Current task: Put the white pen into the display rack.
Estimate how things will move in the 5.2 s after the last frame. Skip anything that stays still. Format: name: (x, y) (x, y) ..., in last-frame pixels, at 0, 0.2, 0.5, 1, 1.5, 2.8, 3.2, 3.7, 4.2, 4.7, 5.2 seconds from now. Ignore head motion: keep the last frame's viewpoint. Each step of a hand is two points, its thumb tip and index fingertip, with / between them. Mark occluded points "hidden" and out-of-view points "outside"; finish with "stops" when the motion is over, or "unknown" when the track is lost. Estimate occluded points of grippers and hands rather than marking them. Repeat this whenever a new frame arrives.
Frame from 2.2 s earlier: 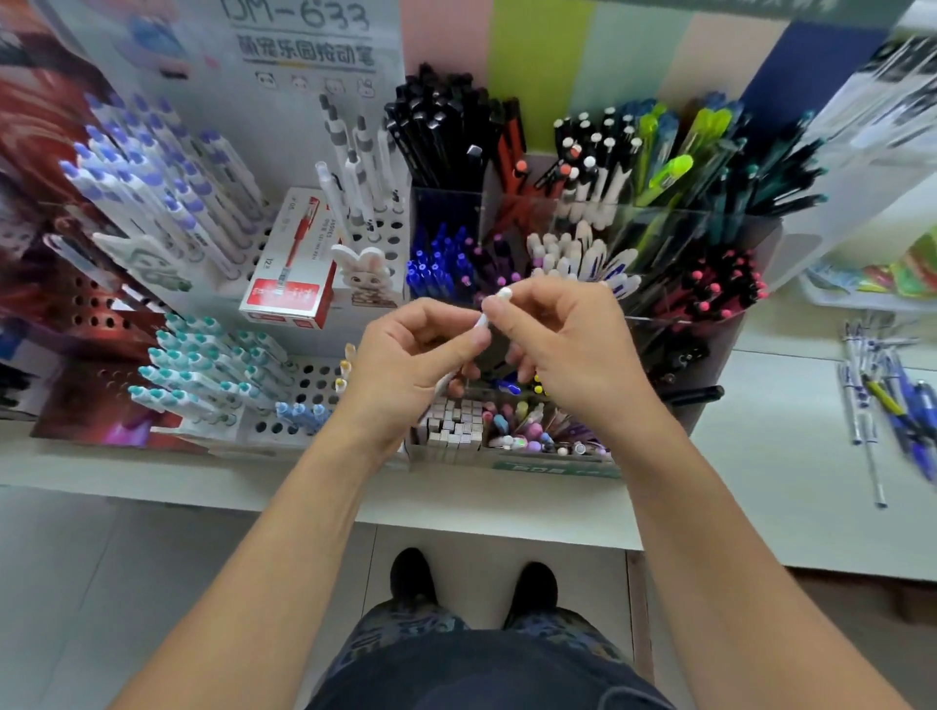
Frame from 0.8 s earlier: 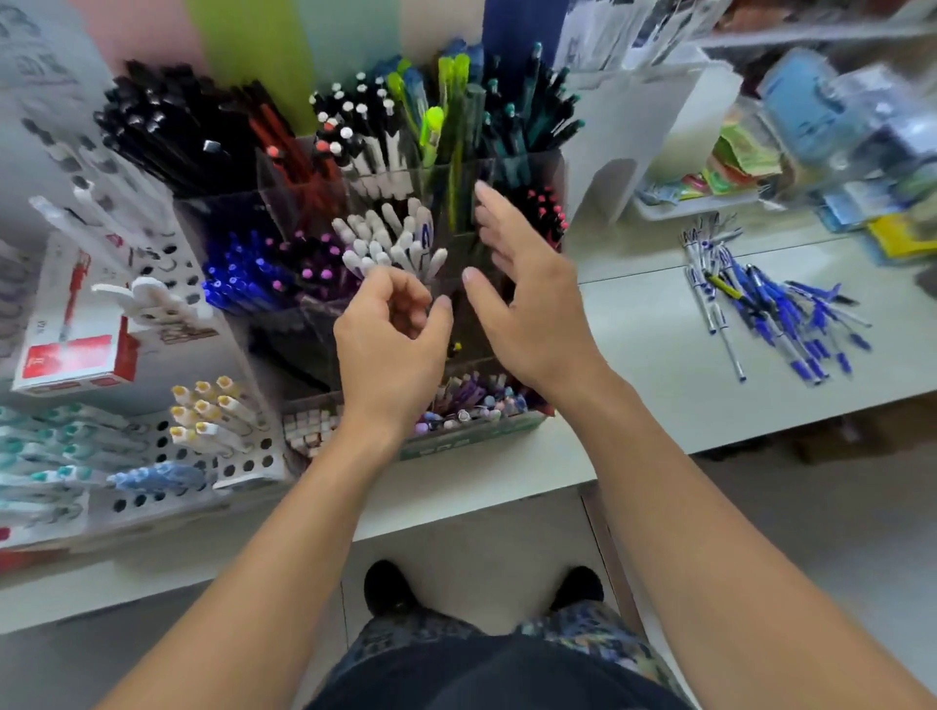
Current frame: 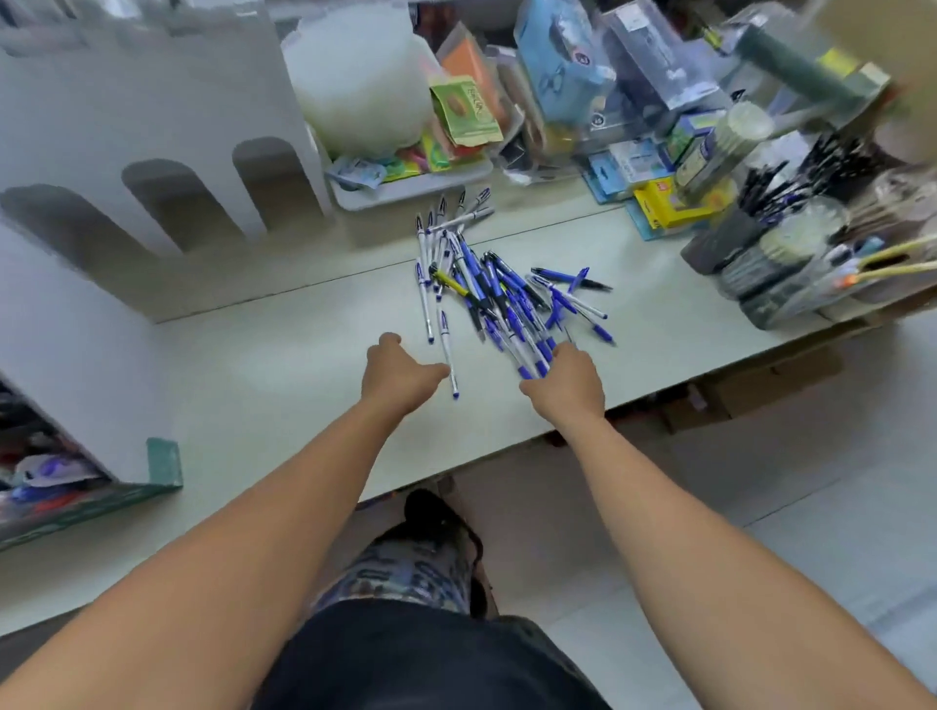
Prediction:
bunch of mostly blue pens: (505, 315) (505, 315) (498, 311) (494, 317) (471, 325) (417, 363) (413, 352) (420, 328) (375, 397) (111, 534) outside
yellow pen with black grip: (458, 291) (458, 291) (458, 291) (458, 291) (467, 297) (410, 293) (431, 283) hidden hidden hidden hidden
left hand: (448, 361)/(395, 334) (463, 339)/(413, 310) (439, 328)/(428, 316) (474, 293)/(413, 293) (491, 310)/(447, 304) (436, 332)/(435, 334) (449, 324)/(450, 322) (448, 293)/(454, 288) (389, 346)/(391, 337) (32, 501)/(24, 520) outside
right hand: (523, 381)/(547, 365) (510, 364)/(543, 340) (497, 334)/(522, 334) (492, 320)/(515, 311) (521, 299)/(523, 308) (441, 273)/(441, 311) (438, 234)/(430, 223) (442, 235)/(427, 236) (349, 288)/(330, 309) (212, 431)/(171, 489) outside

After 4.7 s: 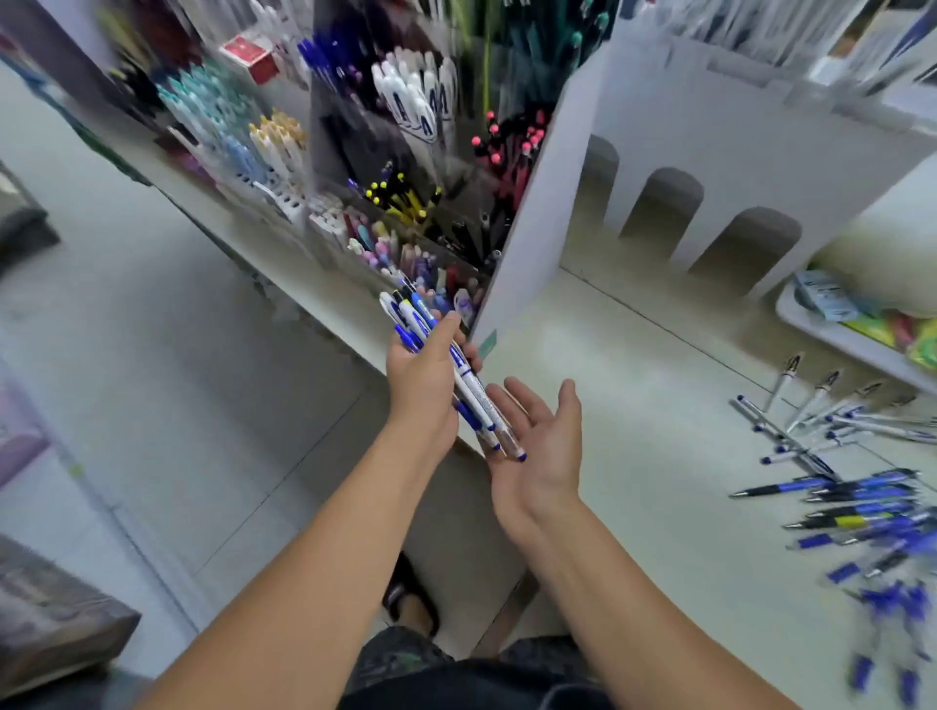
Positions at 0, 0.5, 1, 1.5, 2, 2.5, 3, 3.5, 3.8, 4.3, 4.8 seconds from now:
bunch of mostly blue pens: (451, 369) (351, 274) (347, 197) (323, 137) (310, 127) (310, 127) (312, 152) (308, 144) (308, 144) (284, 107) (278, 120)
pair of white pens: hidden hidden (336, 209) (301, 150) (407, 12) (402, 64) (371, 62) hidden hidden hidden hidden
pair of white pens: hidden hidden hidden hidden (333, 94) (342, 91) (327, 135) (334, 113) (360, 87) outside (389, 14)
blue pen with black grip: hidden hidden hidden hidden (343, 114) (345, 120) (346, 138) (346, 157) (348, 148) (330, 77) (321, 89)
yellow pen with black grip: hidden hidden (383, 152) (356, 113) (337, 111) (338, 116) (328, 168) (337, 149) (338, 140) (315, 78) (307, 90)
left hand: (456, 319)/(444, 324) (394, 248)/(379, 256) (386, 196)/(394, 177) (346, 110)/(378, 136) (346, 130)/(342, 114) (342, 131)/(356, 117) (315, 182)/(362, 167) (332, 165)/(352, 158) (340, 158)/(342, 149) (338, 92)/(317, 97) (328, 103)/(315, 102)
right hand: (558, 380)/(499, 382) (386, 246)/(380, 256) (383, 161)/(382, 189) (358, 112)/(357, 126) outside (394, 70)/(439, 65) (313, 129)/(323, 119) (350, 104)/(342, 93) (394, 69)/(380, 57) outside outside/(398, 2)

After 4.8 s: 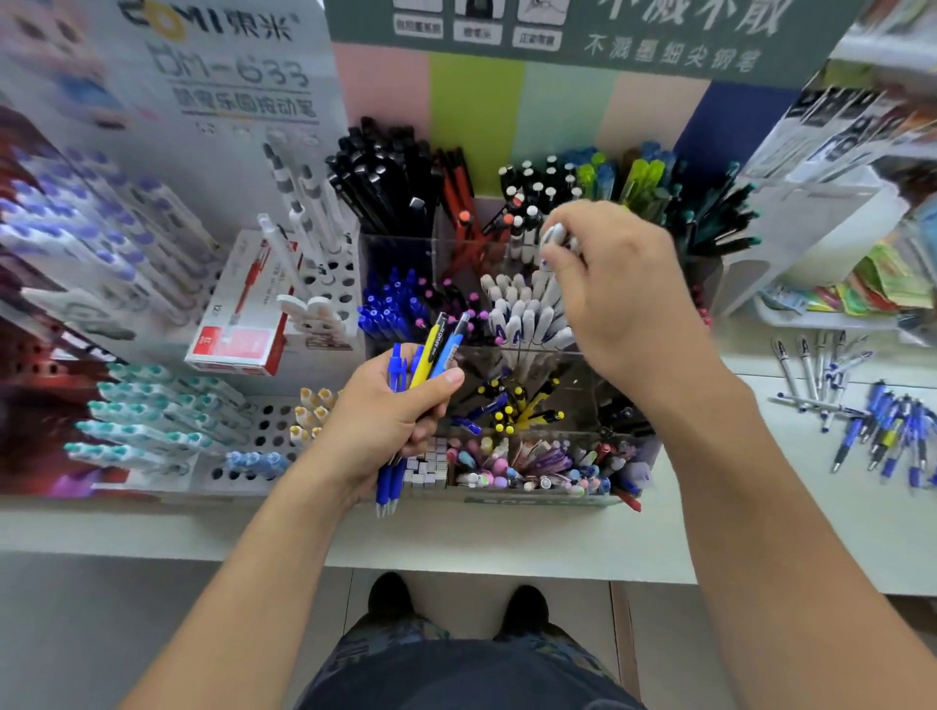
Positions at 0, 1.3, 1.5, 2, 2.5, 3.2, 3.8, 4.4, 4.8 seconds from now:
bunch of mostly blue pens: (403, 422) (440, 409) (429, 414) (394, 441) (424, 447) (360, 441) (426, 433) (523, 453) (501, 445)
pair of white pens: (550, 271) (538, 306) hidden hidden hidden hidden hidden hidden hidden
blue pen with black grip: (442, 362) (480, 345) (480, 374) (457, 401) (500, 398) (474, 390) (634, 356) (641, 411) hidden
yellow pen with black grip: (422, 369) (460, 354) (462, 371) (431, 366) (478, 398) (388, 377) (481, 388) (563, 409) (574, 410)
left hand: (460, 373)/(443, 379) (490, 356)/(483, 318) (496, 387)/(483, 356) (447, 379)/(453, 395) (490, 411)/(486, 407) (400, 382)/(407, 369) (488, 384)/(488, 401) (562, 414)/(587, 412) (569, 421)/(561, 407)
right hand: (552, 242)/(551, 254) (568, 345)/(544, 274) (503, 325)/(497, 294) (485, 351)/(477, 313) (513, 355)/(514, 329) (474, 383)/(467, 353) (662, 353)/(695, 322) (643, 412)/(632, 394) (617, 415)/(605, 364)

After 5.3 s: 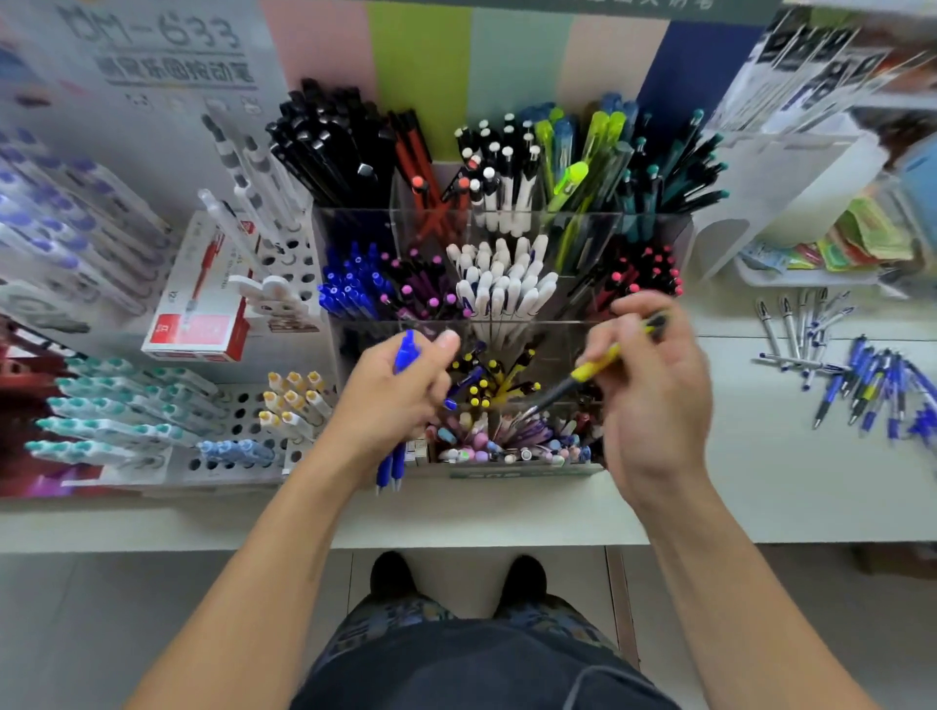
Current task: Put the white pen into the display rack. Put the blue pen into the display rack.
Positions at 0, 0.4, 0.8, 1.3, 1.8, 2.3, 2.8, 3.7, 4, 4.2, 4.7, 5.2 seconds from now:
bunch of mostly blue pens: (398, 410) (500, 335) (465, 309) (348, 264) (349, 275) (349, 275) (349, 275) hidden hidden hidden hidden hidden
yellow pen with black grip: (589, 370) (569, 330) (547, 289) (381, 246) (462, 300) (553, 359) (512, 375) hidden hidden hidden hidden hidden
left hand: (454, 333)/(443, 385) (430, 241)/(548, 281) (427, 325)/(449, 360) (331, 305)/(316, 262) (362, 277)/(366, 237) (393, 319)/(384, 243) (478, 403)/(463, 350) (642, 408)/(637, 390) (880, 500)/(842, 460) (870, 443)/(831, 404) (835, 389)/(781, 326) (807, 370)/(795, 367)
right hand: (619, 315)/(612, 305) (495, 344)/(506, 346) (488, 268)/(498, 292) (343, 251)/(372, 251) (422, 241)/(405, 269) (555, 346)/(562, 337) (533, 375)/(537, 353) (712, 436)/(715, 417) outside outside outside (871, 392)/(880, 403)

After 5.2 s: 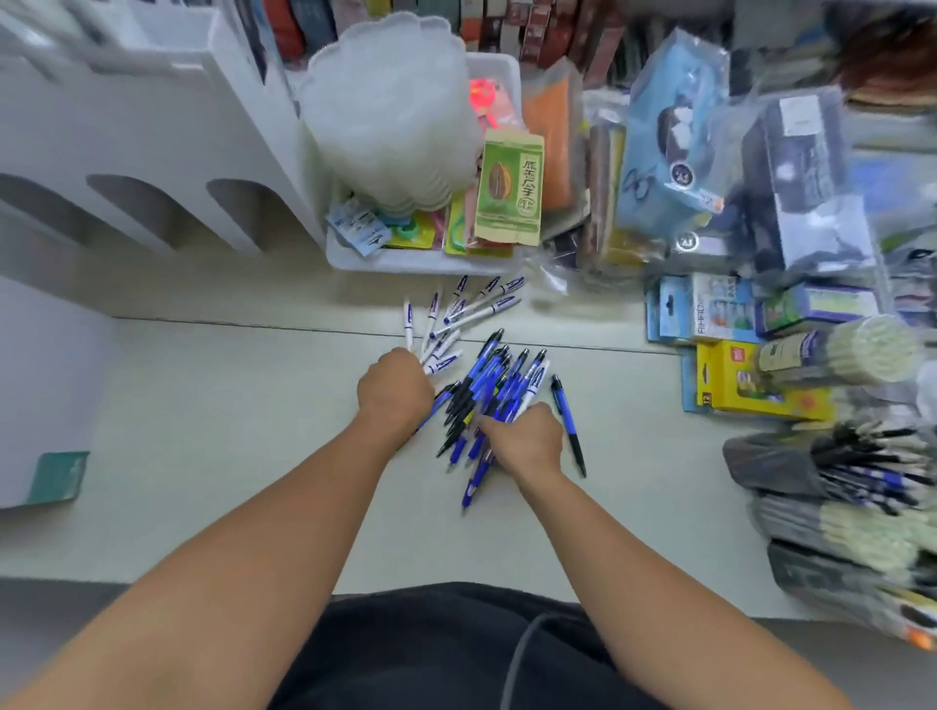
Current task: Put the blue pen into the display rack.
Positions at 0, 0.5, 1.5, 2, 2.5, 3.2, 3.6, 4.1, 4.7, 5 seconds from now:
bunch of white pens: (432, 340) (432, 339) (360, 386) (398, 395) (307, 427) outside outside outside outside outside
left hand: (411, 383)/(406, 376) (450, 380)/(403, 339) (390, 374)/(383, 382) (443, 381)/(436, 391) (321, 455)/(303, 472) outside outside outside outside outside
right hand: (472, 417)/(505, 427) (496, 346)/(515, 331) (480, 392)/(502, 376) (412, 431)/(394, 417) (251, 329)/(248, 292) outside outside outside outside outside

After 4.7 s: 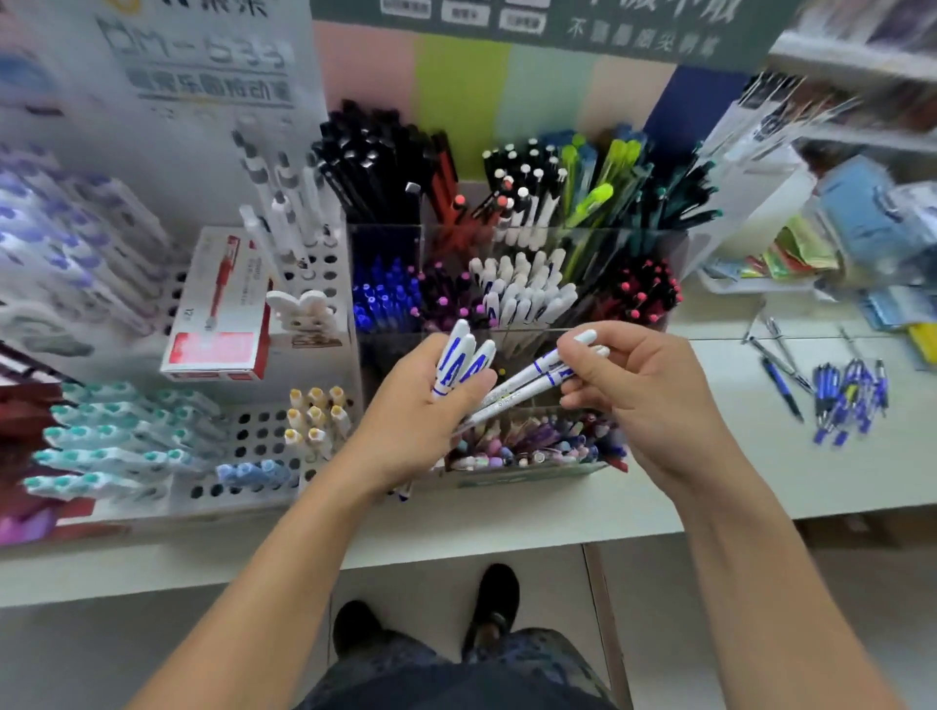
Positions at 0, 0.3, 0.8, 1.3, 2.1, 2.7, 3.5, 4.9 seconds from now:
bunch of white pens: (447, 388) (469, 379) (478, 433) (513, 422) (462, 430) (504, 424) (615, 359) hidden
pair of white pens: (534, 381) (586, 380) (551, 377) (547, 381) (542, 388) (542, 388) (542, 388) hidden
white pen with blue clip: hidden hidden hidden (541, 409) (568, 368) (559, 393) (559, 393) hidden
left hand: (491, 371)/(472, 383) (503, 366)/(489, 374) (505, 383)/(524, 394) (575, 422)/(540, 402) (481, 401)/(504, 410) (531, 420)/(527, 418) (576, 414)/(535, 367) (805, 346)/(736, 324)
right hand: (559, 349)/(553, 351) (638, 360)/(620, 356) (545, 375)/(552, 377) (554, 387)/(553, 398) (575, 364)/(565, 360) (590, 381)/(587, 356) (605, 356)/(614, 356) (851, 390)/(872, 410)

